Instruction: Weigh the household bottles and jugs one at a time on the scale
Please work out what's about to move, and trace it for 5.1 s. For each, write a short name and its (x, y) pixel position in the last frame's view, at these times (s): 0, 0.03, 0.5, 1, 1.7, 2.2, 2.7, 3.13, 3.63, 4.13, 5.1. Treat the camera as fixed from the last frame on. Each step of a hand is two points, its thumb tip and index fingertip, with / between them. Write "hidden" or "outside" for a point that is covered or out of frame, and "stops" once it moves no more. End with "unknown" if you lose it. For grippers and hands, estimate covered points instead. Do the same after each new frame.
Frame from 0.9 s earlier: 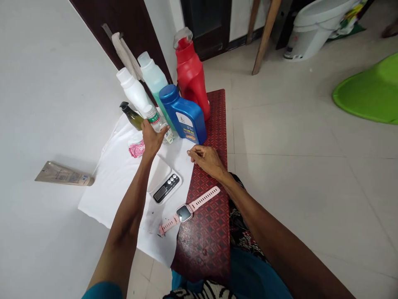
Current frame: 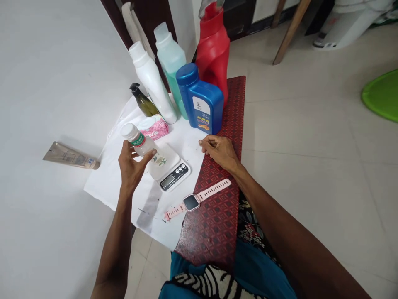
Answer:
small clear water bottle with green label: (144, 146) (144, 146) (147, 147) (132, 151) (89, 144) stops
pink wet wipes pack: (154, 128) (154, 128) (154, 128) (154, 128) (154, 128) (154, 128) (151, 132) (137, 142) (158, 155) (158, 155) (81, 184)
left hand: (155, 150)/(138, 141) (156, 150)/(139, 142) (112, 159)/(107, 154) (145, 155)/(133, 153) (102, 143)/(93, 147) (124, 134)/(102, 133) (154, 137)/(141, 131) (143, 150)/(123, 143) (150, 158)/(128, 144) (161, 166)/(133, 148) (85, 183)/(73, 193)

